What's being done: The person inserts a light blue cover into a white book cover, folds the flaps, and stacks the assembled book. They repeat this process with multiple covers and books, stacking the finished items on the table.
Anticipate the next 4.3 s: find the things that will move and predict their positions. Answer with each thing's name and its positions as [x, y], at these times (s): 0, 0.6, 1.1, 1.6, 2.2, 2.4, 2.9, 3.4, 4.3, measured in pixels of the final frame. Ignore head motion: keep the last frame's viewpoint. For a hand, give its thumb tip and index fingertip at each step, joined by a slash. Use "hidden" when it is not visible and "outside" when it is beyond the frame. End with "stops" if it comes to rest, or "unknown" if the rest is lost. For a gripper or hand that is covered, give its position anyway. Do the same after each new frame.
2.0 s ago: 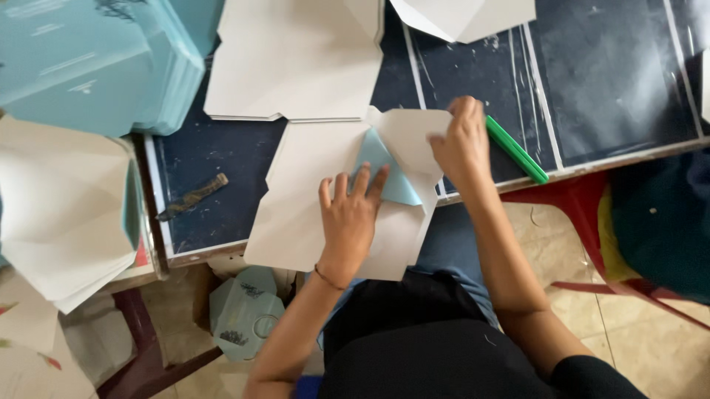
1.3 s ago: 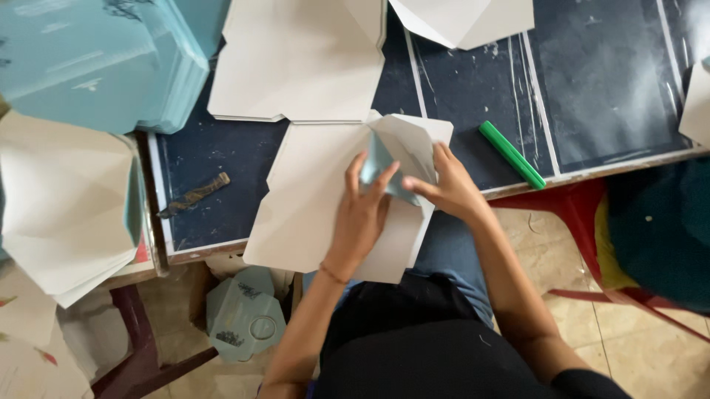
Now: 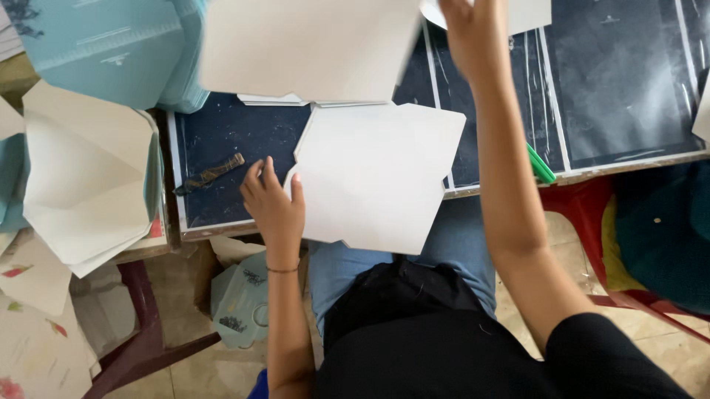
stack of white and blue envelope blanks: [300, 100] [300, 100] [300, 100] [300, 100] [300, 100] [300, 100] [306, 22] [360, 62] [420, 138]
white and blue envelope blank: [311, 33] [311, 19] [311, 19] [311, 19] [311, 19] hidden hidden hidden hidden
white and blue envelope blank: [372, 177] [372, 180] [360, 183] [360, 185] [393, 156] [331, 58] [300, 11] hidden hidden
left hand: [295, 184]/[271, 167] [318, 190]/[299, 180] [394, 205]/[388, 172] [391, 214]/[368, 172] [300, 184]/[271, 160] [275, 172]/[261, 161] [278, 175]/[280, 170] [278, 165]/[220, 135] [335, 188]/[315, 157]
right hand: outside [446, 147]/[473, 128] [429, 156]/[429, 124] [371, 191]/[387, 154] [472, 142]/[475, 128] [416, 39]/[426, 30] outside [449, 86]/[494, 41] [483, 165]/[510, 138]

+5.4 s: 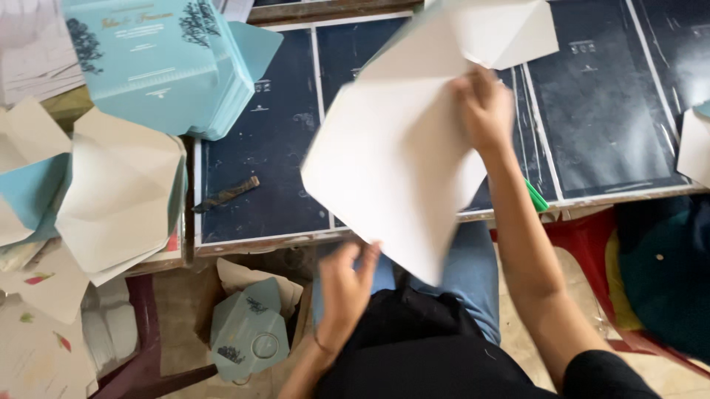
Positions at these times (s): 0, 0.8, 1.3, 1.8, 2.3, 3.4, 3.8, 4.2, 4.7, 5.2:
stack of white and blue envelope blanks: [399, 155] [387, 194] stops
white and blue envelope blank: hidden [389, 192] [389, 193] [389, 193] [377, 202] [390, 185] [392, 61] stops
left hand: [379, 253]/[364, 279] [395, 221]/[399, 199] [391, 224]/[392, 199] [401, 215]/[413, 184] [407, 234]/[402, 197] [422, 206]/[407, 158] [403, 202]/[400, 177] [409, 221]/[411, 195] [408, 220]/[396, 185] [402, 213]/[409, 180]
right hand: [458, 91]/[458, 92] [451, 158]/[462, 141] [404, 192]/[416, 156] [441, 174]/[456, 146] [438, 173]/[459, 149] [455, 195]/[462, 180] [472, 42]/[496, 11] [448, 174]/[461, 151] [414, 181]/[432, 159] [420, 180]/[422, 147]

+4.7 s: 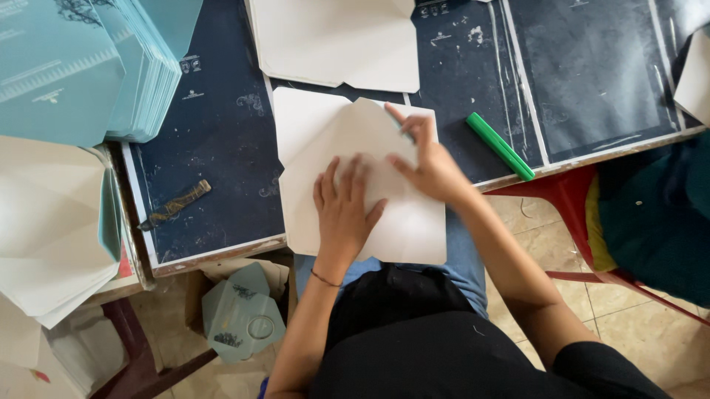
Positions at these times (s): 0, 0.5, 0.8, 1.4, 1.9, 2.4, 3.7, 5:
stack of white and blue envelope blanks: [362, 180] [362, 180] [362, 180] [362, 180] [362, 180] [362, 180] hidden [336, 107]
white and blue envelope blank: [362, 183] [361, 179] [359, 185] [350, 193] [347, 189] [354, 198] [356, 192] hidden
left hand: [386, 207]/[368, 171] [378, 200]/[382, 164] [377, 185]/[389, 164] [394, 221]/[375, 177] [392, 214]/[381, 169] [383, 163]/[384, 166] [390, 157]/[393, 155] [274, 181]/[230, 147]
right hand: [387, 167]/[405, 141] [395, 161]/[394, 123] [423, 144]/[436, 111] [381, 158]/[401, 133] [390, 154]/[380, 119] [419, 146]/[436, 114] [409, 192]/[429, 169] [426, 121]/[444, 83]

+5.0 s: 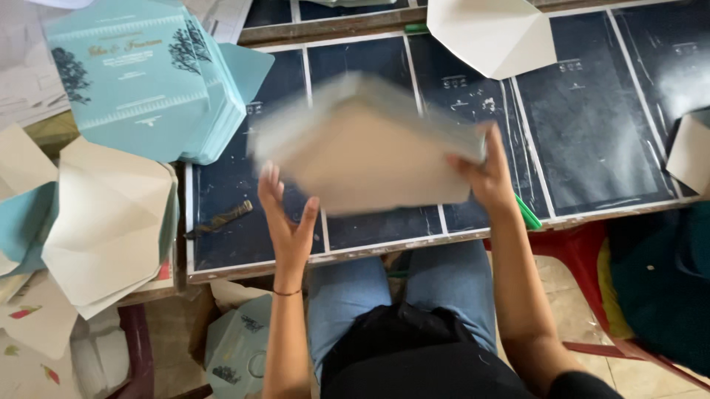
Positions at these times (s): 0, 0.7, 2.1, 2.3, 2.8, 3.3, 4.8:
stack of white and blue envelope blanks: [372, 150] [389, 194] [376, 218] stops
white and blue envelope blank: hidden hidden [376, 220] [372, 219] [373, 220] [368, 101] [372, 93]
left hand: [316, 202]/[284, 172] [322, 232]/[326, 248] [396, 250]/[399, 226] [394, 250]/[375, 213] [387, 238]/[367, 203] [404, 240]/[402, 217] [390, 236]/[370, 207]
right hand: [445, 168]/[462, 139] [481, 163]/[487, 175] [421, 193]/[432, 179] [370, 233]/[392, 193] [430, 217]/[439, 200] [457, 89]/[468, 72] [437, 192]/[439, 187]

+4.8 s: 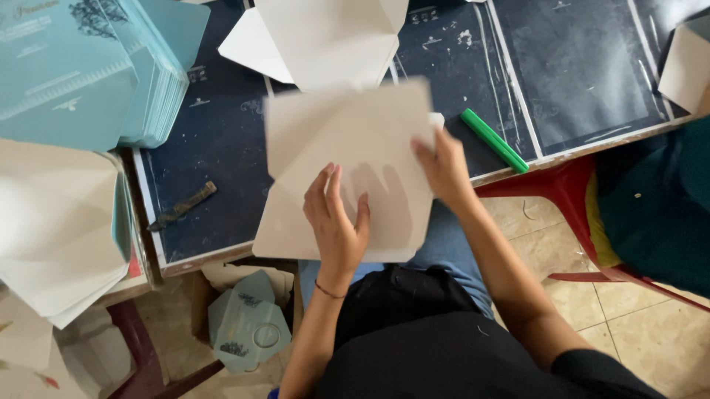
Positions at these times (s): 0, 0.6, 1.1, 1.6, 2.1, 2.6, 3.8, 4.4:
white and blue envelope blank: [349, 172] [316, 34] [316, 34] [316, 34] [316, 34] hidden hidden hidden
white and blue envelope blank: hidden [350, 183] [349, 183] [347, 181] [350, 183] hidden [329, 36] hidden
white and blue envelope blank: hidden hidden hidden hidden hidden [358, 182] [355, 186] [318, 33]
left hand: [367, 200]/[339, 172] [395, 212]/[385, 177] [391, 210]/[384, 178] [390, 216]/[333, 167] [370, 199]/[334, 169] [370, 207]/[355, 180] [374, 203]/[347, 169] [381, 207]/[375, 182]
right hand: [414, 145]/[415, 139] [434, 123]/[447, 109] [412, 137]/[434, 119] [360, 184]/[369, 144] [416, 167]/[420, 146] unknown

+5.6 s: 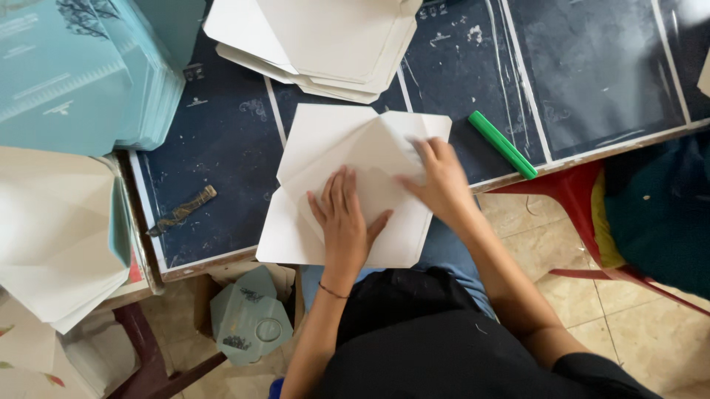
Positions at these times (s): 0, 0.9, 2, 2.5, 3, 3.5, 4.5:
white and blue envelope blank: [353, 188] [343, 39] [343, 39] [343, 39] hidden hidden hidden
white and blue envelope blank: hidden [353, 186] [350, 190] [343, 175] [343, 42] [343, 42] hidden
white and blue envelope blank: hidden hidden hidden hidden [350, 192] [346, 188] [344, 123]
left hand: [389, 216]/[353, 176] [388, 216]/[382, 187] [373, 210]/[337, 179] [370, 219]/[356, 197] [368, 214]/[355, 187] [376, 213]/[366, 184] [348, 229]/[325, 213]
right hand: [396, 188]/[409, 148] [435, 151]/[454, 130] [418, 175]/[425, 158] [401, 147]/[404, 136] [461, 29]/[470, 13] [423, 151]/[443, 126] [433, 105]/[451, 75]

